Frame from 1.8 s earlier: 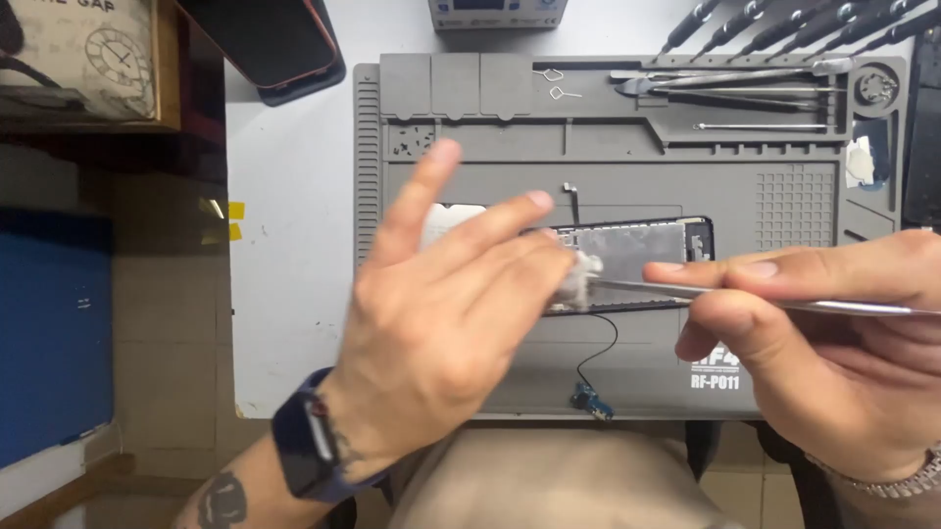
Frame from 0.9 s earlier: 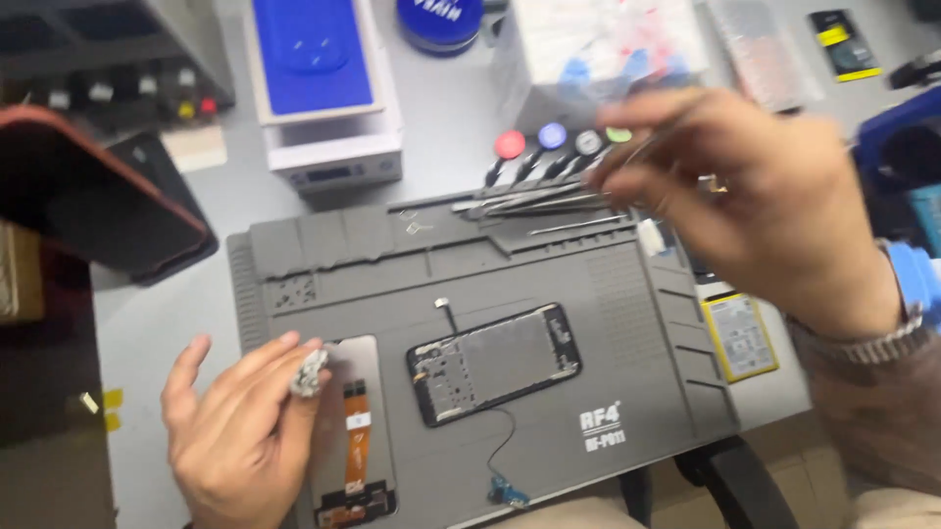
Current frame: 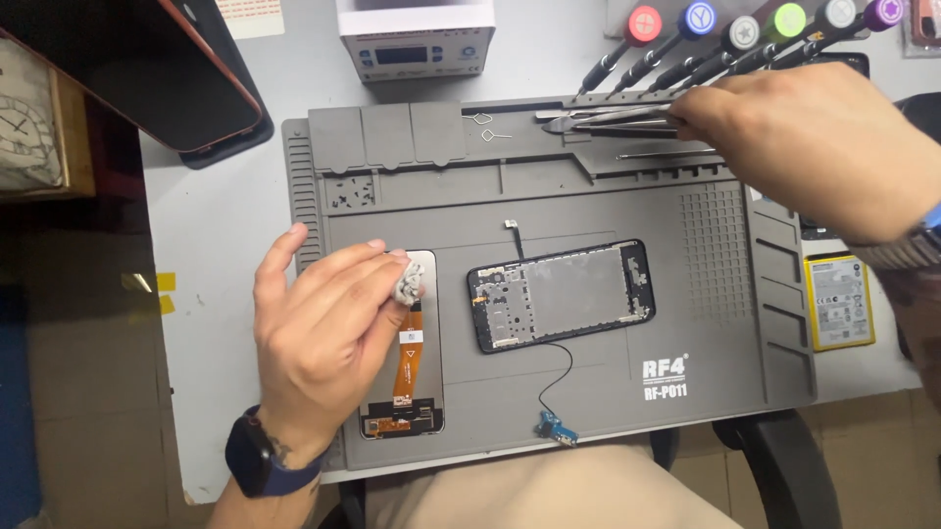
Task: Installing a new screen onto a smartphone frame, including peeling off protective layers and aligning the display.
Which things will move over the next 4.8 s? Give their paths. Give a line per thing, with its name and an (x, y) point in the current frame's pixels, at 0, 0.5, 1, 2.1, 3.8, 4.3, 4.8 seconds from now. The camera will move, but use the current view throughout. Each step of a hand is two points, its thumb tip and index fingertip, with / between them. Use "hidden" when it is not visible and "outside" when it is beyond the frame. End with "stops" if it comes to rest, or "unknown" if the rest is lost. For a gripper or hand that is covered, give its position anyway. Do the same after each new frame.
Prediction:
crumpled white wipe: (407, 282) (454, 286) hidden hidden outside stops
left hand: (383, 277)/(402, 276) (436, 307)/(434, 300) (440, 260)/(417, 196) (379, 320)/(315, 295) (351, 369)/(280, 323) (325, 352)/(292, 308) (360, 454)/(309, 372)
right hand: (712, 139)/(696, 127) (592, 213)/(587, 172) outside (633, 113)/(666, 126) unknown

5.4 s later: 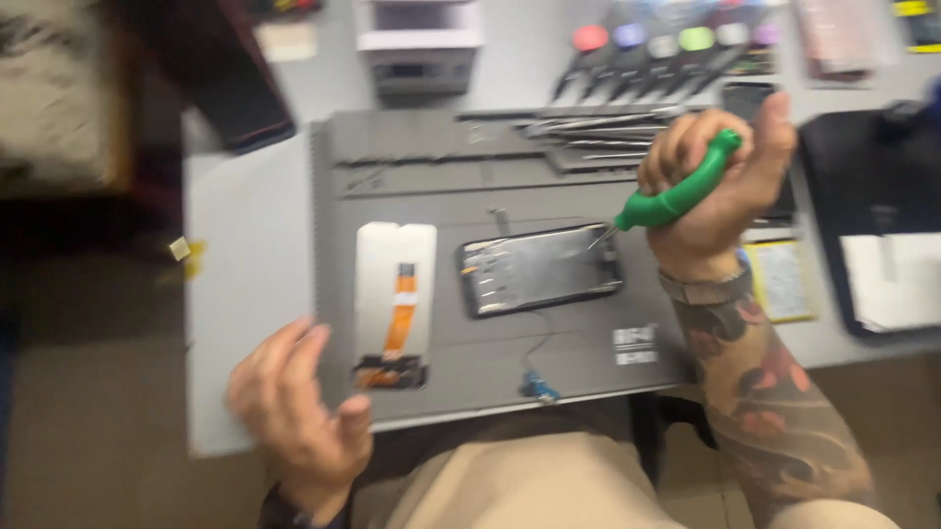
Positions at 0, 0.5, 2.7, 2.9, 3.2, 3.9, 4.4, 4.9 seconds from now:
green rubber air blower: (679, 191) (620, 131) hidden hidden hidden hidden hidden hidden
phone screen with orange flex cable: (394, 306) (394, 306) (394, 306) (394, 306) (384, 305) (376, 292) (370, 295) (388, 287)
left hand: (356, 406)/(322, 331) (350, 405)/(322, 332) (388, 341)/(335, 307) (417, 340)/(352, 302) (417, 366)/(341, 319) (419, 368)/(317, 318) (428, 373)/(307, 305) (393, 363)/(289, 292)
right hand: (780, 101)/(688, 168) (707, 55)/(591, 114) unknown

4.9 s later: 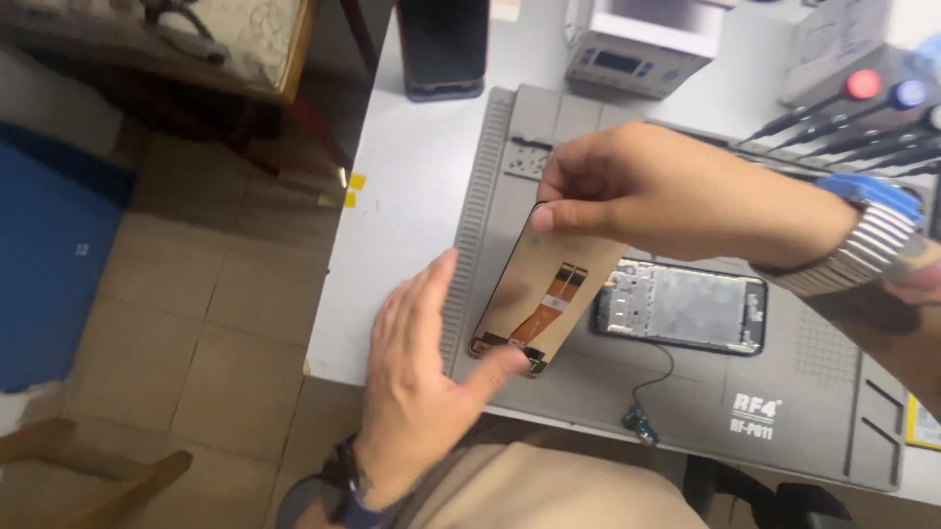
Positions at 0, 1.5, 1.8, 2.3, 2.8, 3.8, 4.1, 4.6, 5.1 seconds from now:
phone screen with orange flex cable: (550, 287) (855, 240) (847, 233) (892, 230) (803, 262) (928, 300) (847, 298) (829, 311) (810, 314)
left hand: (527, 361)/(453, 261) (817, 408)/(828, 280) (804, 438)/(851, 284) (769, 429)/(738, 339) (666, 259)/(631, 150) (877, 94)/outside (902, 155)/outside (896, 188)/outside (871, 171)/outside
right hand: (536, 219)/(559, 230) (901, 310)/(761, 174) (877, 302)/(749, 171) (852, 310)/(832, 153) (778, 327)/(898, 145) outside/(832, 237) outside/(792, 255) outside/(741, 276) (924, 375)/(730, 276)

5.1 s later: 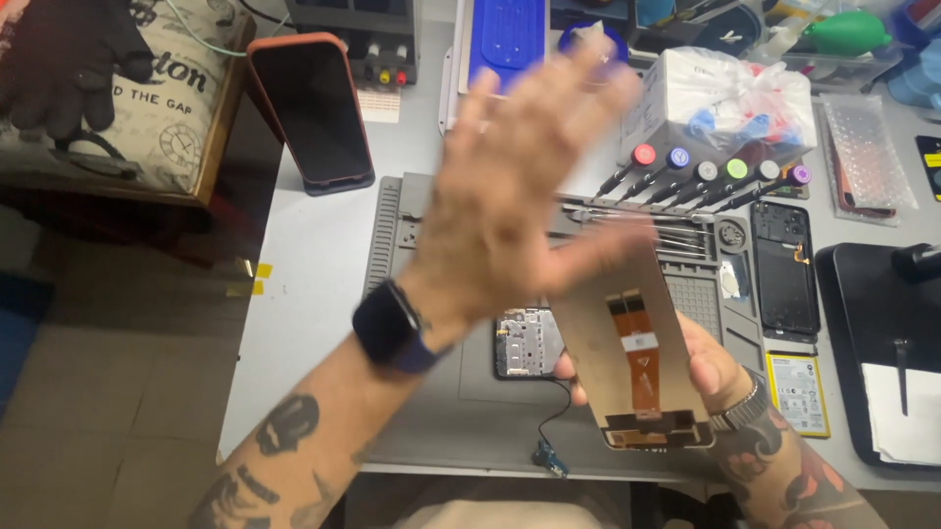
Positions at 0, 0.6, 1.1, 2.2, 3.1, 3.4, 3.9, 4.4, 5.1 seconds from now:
phone screen with orange flex cable: (629, 341) (655, 330) (644, 295) (663, 280) (765, 312) (776, 334) (797, 319) (789, 309) (774, 319)
smartphone frame with dangling board: (535, 344) (535, 344) (535, 344) (535, 344) (535, 344) (588, 328) (611, 325) (647, 320) (697, 305)
left hand: (632, 227)/(611, 84) (527, 203)/(500, 119) (581, 452)/(616, 300) (653, 394)/(647, 367) (498, 391)/(489, 295) (504, 387)/(499, 302) (533, 384)/(534, 290) (563, 390)/(559, 287) (580, 376)/(590, 271)
right hand: (702, 378)/(579, 317) (732, 355)/(604, 320) (712, 316)/(608, 284) (703, 323)/(603, 266) (739, 400)/(717, 259) (742, 421)/(738, 274) (747, 414)/(751, 267) (749, 409)/(827, 245) (767, 409)/(837, 250)

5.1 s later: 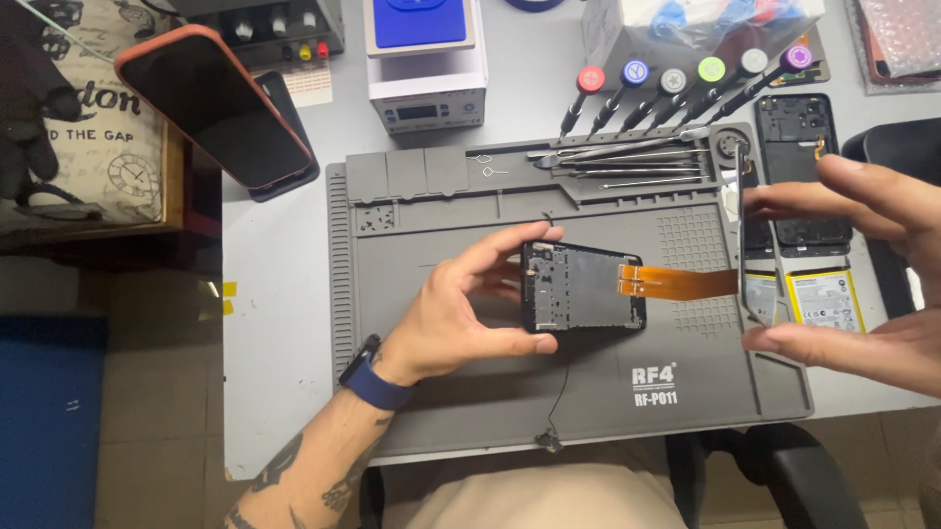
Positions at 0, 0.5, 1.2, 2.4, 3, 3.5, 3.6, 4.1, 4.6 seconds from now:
phone screen with orange flex cable: (760, 250) (737, 238) (691, 247) (689, 256) (664, 250) (639, 221) (631, 222) (574, 233) (543, 249)
smartphone frame with dangling board: (584, 287) (539, 273) (513, 270) (517, 280) (521, 284) (520, 280) (519, 280) (512, 280) (499, 289)
left hand: (552, 346)/(548, 228) (490, 334)/(476, 215) (452, 338)/(439, 210) (460, 350)/(449, 221) (467, 352)/(455, 226) (462, 348)/(450, 220) (460, 347)/(450, 217) (455, 338)/(445, 207) (457, 334)/(447, 204)
right hand: (767, 352)/(824, 155) (756, 333)/(806, 144) (718, 322)/(732, 163) (721, 331)/(714, 180) (699, 341)/(699, 171) (660, 320)/(670, 157) (655, 323)/(660, 160) (623, 332)/(599, 167) (593, 347)/(565, 184)

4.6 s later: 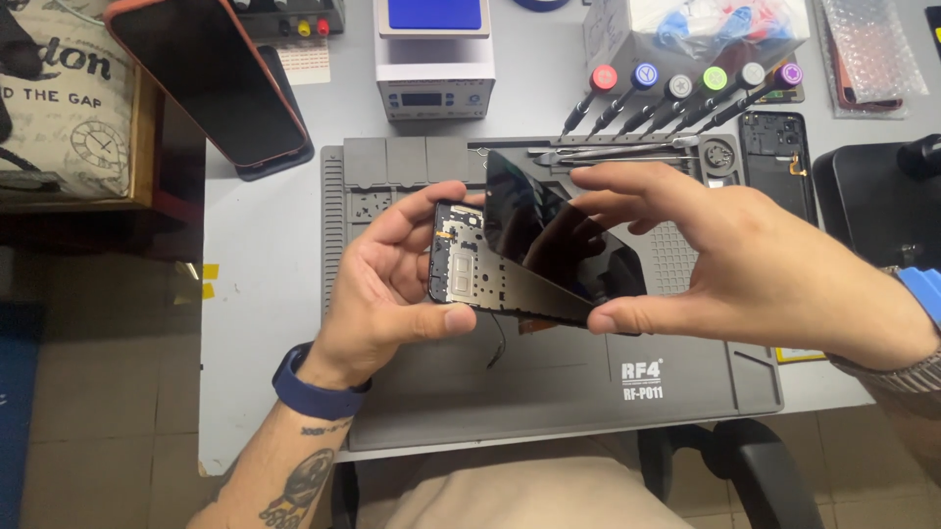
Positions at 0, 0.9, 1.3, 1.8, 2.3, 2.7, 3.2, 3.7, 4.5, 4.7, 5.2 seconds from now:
phone screen with orange flex cable: (559, 238) (539, 256) (542, 257) (539, 265) (527, 270) (525, 279) (517, 280) (516, 283) (528, 281) (515, 291) (506, 293)
smartphone frame with dangling board: (515, 276) (514, 273) (522, 266) (521, 271) (525, 273) (523, 281) (516, 281) (515, 284) (528, 283) (516, 293) (506, 295)
left hand: (474, 320)/(462, 189) (471, 317)/(458, 187) (476, 319)/(461, 186) (474, 331)/(468, 197) (473, 341)/(464, 202) (464, 343)/(457, 201) (460, 349)/(453, 201) (458, 359)/(449, 206) (425, 300)/(435, 226) (457, 293)/(468, 256) (465, 280)/(473, 263)
right hand: (605, 336)/(584, 175) (587, 344)/(556, 194) (586, 339)/(559, 200) (582, 342)/(556, 213) (568, 341)/(539, 246) (562, 347)/(528, 261) (555, 349)/(523, 262) (557, 348)/(525, 264) (563, 326)/(538, 270) (543, 335)/(518, 283) (527, 362)/(524, 266)

